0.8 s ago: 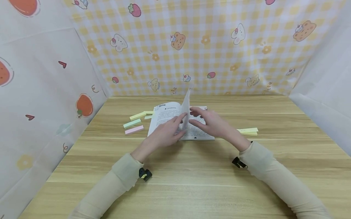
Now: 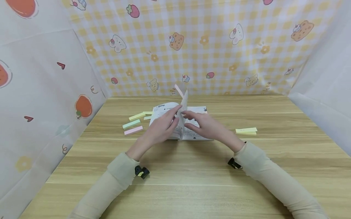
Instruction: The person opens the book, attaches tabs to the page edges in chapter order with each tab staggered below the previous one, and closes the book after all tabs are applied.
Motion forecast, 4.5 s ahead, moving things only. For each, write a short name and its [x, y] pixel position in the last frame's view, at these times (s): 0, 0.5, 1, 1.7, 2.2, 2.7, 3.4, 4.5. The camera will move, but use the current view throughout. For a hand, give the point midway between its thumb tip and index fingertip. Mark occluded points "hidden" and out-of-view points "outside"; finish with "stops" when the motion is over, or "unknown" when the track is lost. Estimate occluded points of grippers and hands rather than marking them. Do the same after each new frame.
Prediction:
left hand: [179, 112] [174, 111] [167, 113] [161, 119] [158, 124] [156, 127] [161, 128] [159, 132]
right hand: [181, 120] [178, 126] [179, 131] [178, 132] unknown

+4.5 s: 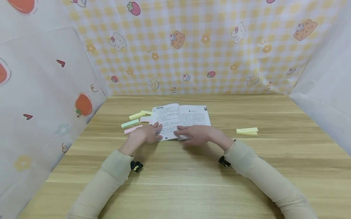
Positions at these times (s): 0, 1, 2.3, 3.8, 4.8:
right hand: [175, 139] [176, 125] [174, 112] [174, 113] [172, 118]

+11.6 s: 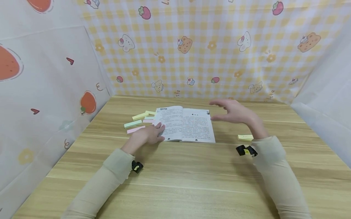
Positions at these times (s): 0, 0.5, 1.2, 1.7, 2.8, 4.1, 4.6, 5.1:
yellow sticky tab pad: [247, 137] [247, 137] [247, 137] [247, 137] [247, 137] [248, 137] [247, 132] [246, 127]
right hand: [209, 112] [218, 114] [231, 116] [238, 120] [249, 135] [252, 141] [251, 136] [249, 131]

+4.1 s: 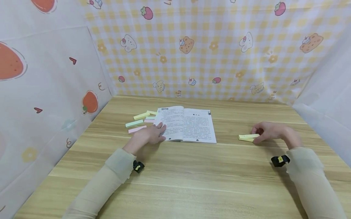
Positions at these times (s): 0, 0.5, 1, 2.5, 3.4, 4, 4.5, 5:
yellow sticky tab pad: [249, 137] [248, 133] [247, 127] [229, 118] [214, 123] [207, 125] [204, 126] [204, 126]
right hand: [253, 141] [252, 137] [250, 131] [233, 121] [218, 126] [211, 128] stops

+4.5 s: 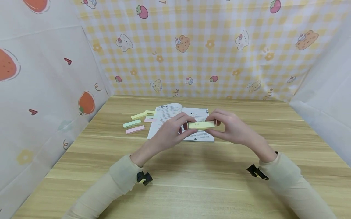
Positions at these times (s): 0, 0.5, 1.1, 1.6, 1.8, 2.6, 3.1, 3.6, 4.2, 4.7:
yellow sticky tab pad: [201, 125] [201, 125] [200, 125] [200, 126] [200, 126] [195, 123] [189, 118] [183, 115] [171, 107] [160, 100]
left hand: [194, 128] [193, 128] [193, 128] [193, 129] [193, 129] [189, 124] [184, 119] [178, 116] [166, 106] [154, 99]
right hand: [206, 129] [206, 127] [205, 126] [206, 125] [205, 125] [209, 121] stops

